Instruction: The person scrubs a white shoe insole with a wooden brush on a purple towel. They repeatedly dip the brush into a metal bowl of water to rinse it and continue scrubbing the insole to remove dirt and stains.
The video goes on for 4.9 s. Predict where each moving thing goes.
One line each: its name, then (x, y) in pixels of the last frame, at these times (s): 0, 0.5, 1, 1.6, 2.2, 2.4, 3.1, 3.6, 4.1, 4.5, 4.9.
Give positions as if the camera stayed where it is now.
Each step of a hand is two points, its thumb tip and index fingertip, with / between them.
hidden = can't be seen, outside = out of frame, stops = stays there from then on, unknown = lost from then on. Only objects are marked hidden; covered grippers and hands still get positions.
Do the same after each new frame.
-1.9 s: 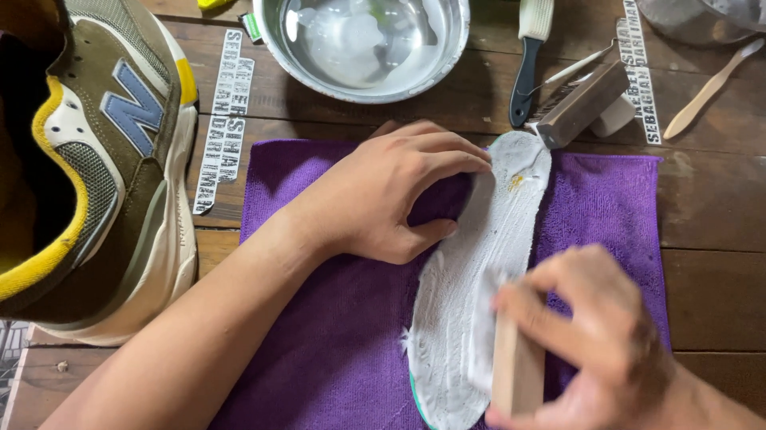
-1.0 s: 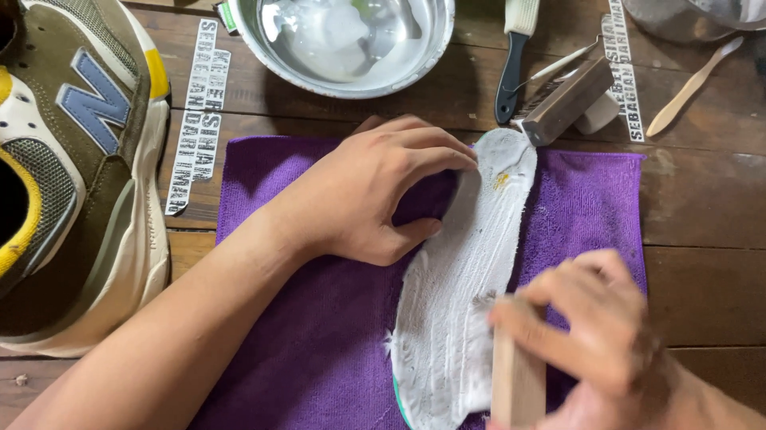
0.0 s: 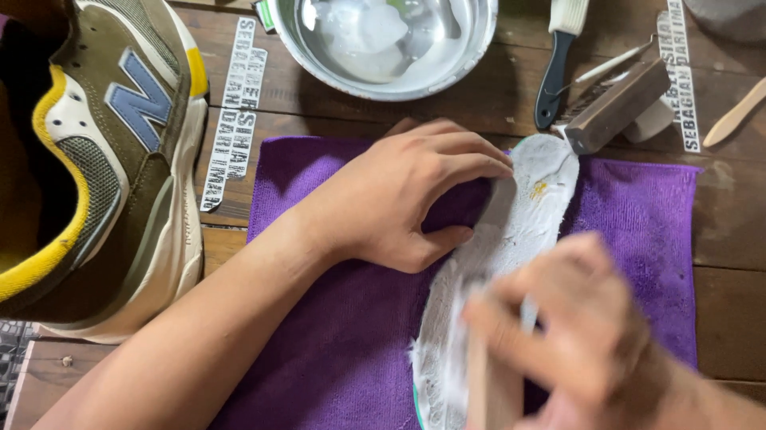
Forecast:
light wooden scrub brush: (488, 364) (437, 361) (476, 334) (422, 383) (464, 367) (453, 384) (436, 402) (461, 374) (407, 410) (443, 399) (456, 382)
white shoe insole: (481, 265) (500, 259) (503, 254) (497, 269) (488, 256) (486, 255) (488, 271) (476, 260) (489, 283) (481, 257) (483, 252)
right hand: (461, 410)/(473, 304) (445, 353)/(458, 381) (452, 404)/(460, 282) (409, 373)/(454, 401) outside/(441, 310) (432, 402)/(426, 348) (413, 396)/(417, 398) outside/(433, 324) (408, 402)/(430, 406) outside/(420, 339) (422, 410)/(440, 336)

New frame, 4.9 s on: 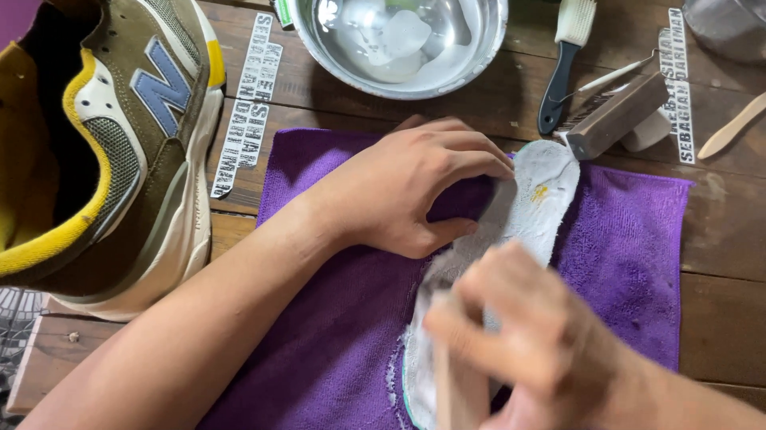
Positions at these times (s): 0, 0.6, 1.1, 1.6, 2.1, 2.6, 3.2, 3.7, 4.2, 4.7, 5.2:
light wooden scrub brush: (456, 370) (464, 357) (591, 215) (677, 186) outside outside outside (572, 230) (574, 226) (573, 246) (560, 281)
white shoe insole: (485, 248) (479, 245) (491, 277) (513, 271) (502, 285) (523, 280) (499, 307) (486, 297) (494, 284) stops
left hand: (468, 233)/(513, 183) (467, 233)/(515, 182) (469, 228)/(520, 173) (495, 217)/(569, 179) (506, 235)/(497, 234) (514, 232)/(523, 232) (490, 262)/(496, 260) (497, 246)/(523, 199) (484, 245)/(525, 204) stops
right hand: (422, 396)/(442, 326) (438, 415)/(437, 308) (559, 279)/(578, 172) (629, 248)/(665, 136) outside/(730, 139) outside/(763, 109) outside/(750, 92) (531, 296)/(553, 189) (546, 283)/(562, 191) (542, 313)/(550, 208) (544, 363)/(538, 257)

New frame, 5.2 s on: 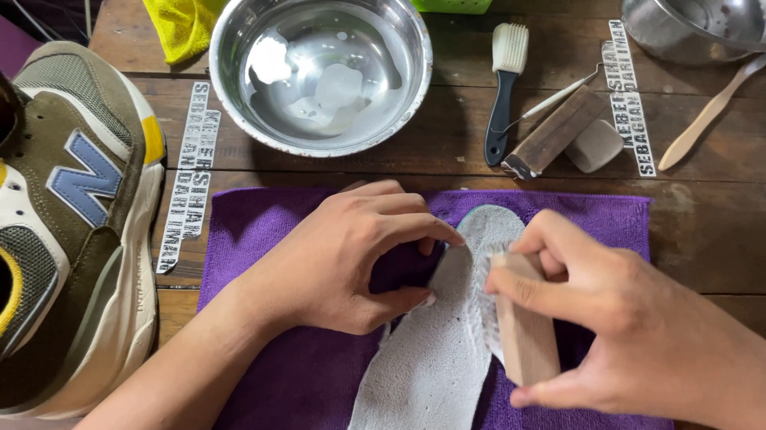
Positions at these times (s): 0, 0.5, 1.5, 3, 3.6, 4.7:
light wooden scrub brush: (521, 320) (535, 280) (574, 219) (483, 388) (529, 258) (445, 403)
white shoe insole: (437, 337) (442, 331) (443, 325) (426, 352) (435, 334) (416, 333)
right hand: (515, 410)/(492, 298) (534, 351)/(495, 240) (535, 302)/(616, 139) outside/(437, 328) (502, 324)/(524, 206) (430, 369)/(417, 355)

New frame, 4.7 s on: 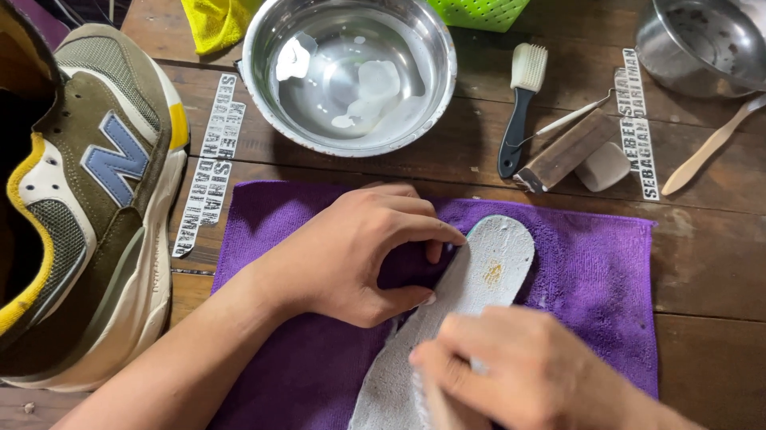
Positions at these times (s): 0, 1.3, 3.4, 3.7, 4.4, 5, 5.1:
light wooden scrub brush: (449, 404) (443, 401) hidden (691, 268) (436, 379) (448, 347) (448, 344)
white shoe insole: (425, 334) (415, 340) (468, 311) (455, 307) (426, 304) (416, 300) (415, 298)
left hand: (422, 298)/(467, 252) (419, 297)/(462, 254) (433, 252)/(446, 227) (444, 216)/(437, 203) (412, 256)/(417, 198) (386, 291)/(447, 201) (384, 294)/(446, 201)
right hand: (436, 370)/(424, 356) (426, 375)/(443, 354) unknown

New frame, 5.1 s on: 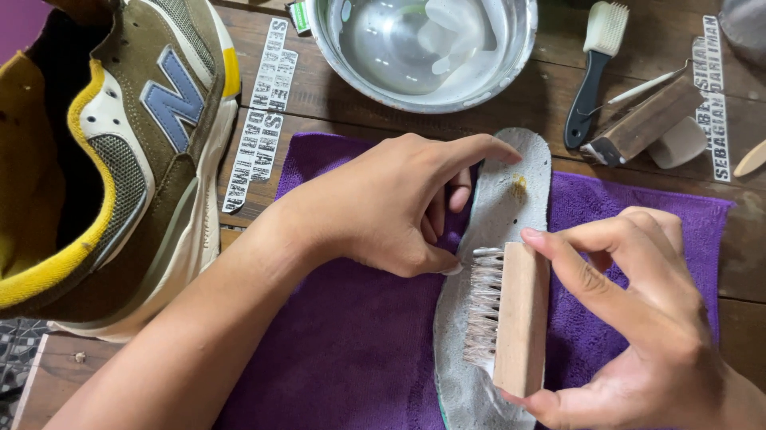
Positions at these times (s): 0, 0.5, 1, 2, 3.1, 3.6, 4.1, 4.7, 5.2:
light wooden scrub brush: (512, 318) (486, 320) (462, 385) (475, 393) (508, 382) (529, 392) (513, 385) (453, 410) (597, 264)
white shoe insole: (479, 269) (483, 253) (487, 278) (496, 283) (496, 283) (498, 286) (502, 283) (495, 290) (499, 300)
left hand: (444, 263)/(519, 167) (451, 265)/(513, 145) (442, 265)/(515, 147) (432, 253)/(520, 163) stops
right hand: (502, 376)/(528, 236) (472, 402)/(501, 267) outside/(467, 311) (492, 385)/(465, 331) (502, 404)/(502, 325) (524, 394)/(509, 343) (507, 416)/(504, 320) (462, 378)/(456, 368) (601, 358)/(621, 171)

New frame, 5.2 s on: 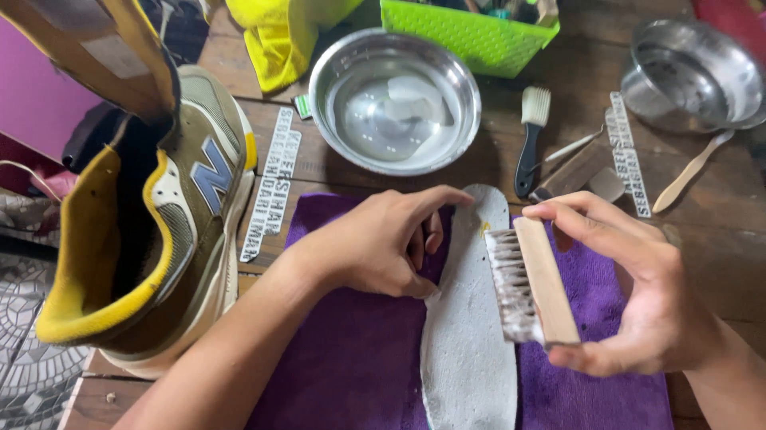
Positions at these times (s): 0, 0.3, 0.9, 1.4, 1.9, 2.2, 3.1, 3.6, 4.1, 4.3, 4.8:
light wooden scrub brush: (535, 282) (483, 141) (402, 109) (402, 111) (401, 112) (404, 114) (408, 112) (408, 117) (412, 114) (415, 109) (447, 96)
white shoe insole: (469, 320) (469, 321) (470, 290) stops
left hand: (423, 299)/(474, 209) (424, 299)/(470, 216) (421, 301)/(481, 195) (418, 300)/(485, 185) (419, 301)/(483, 184) (420, 301)/(483, 186) (419, 299)/(480, 188) (419, 299)/(480, 187) (420, 298)/(481, 187) (419, 298)/(480, 187) (419, 298)/(477, 192)
right hand: (548, 357)/(541, 211) (486, 208)/(496, 74) (419, 151)/(384, 66) (416, 153)/(384, 73) (417, 155)/(386, 73) (419, 154)/(389, 78) (414, 153)/(396, 78) (412, 153)/(398, 81) (414, 149)/(399, 78) (417, 144)/(403, 75) (454, 154)/(434, 48)

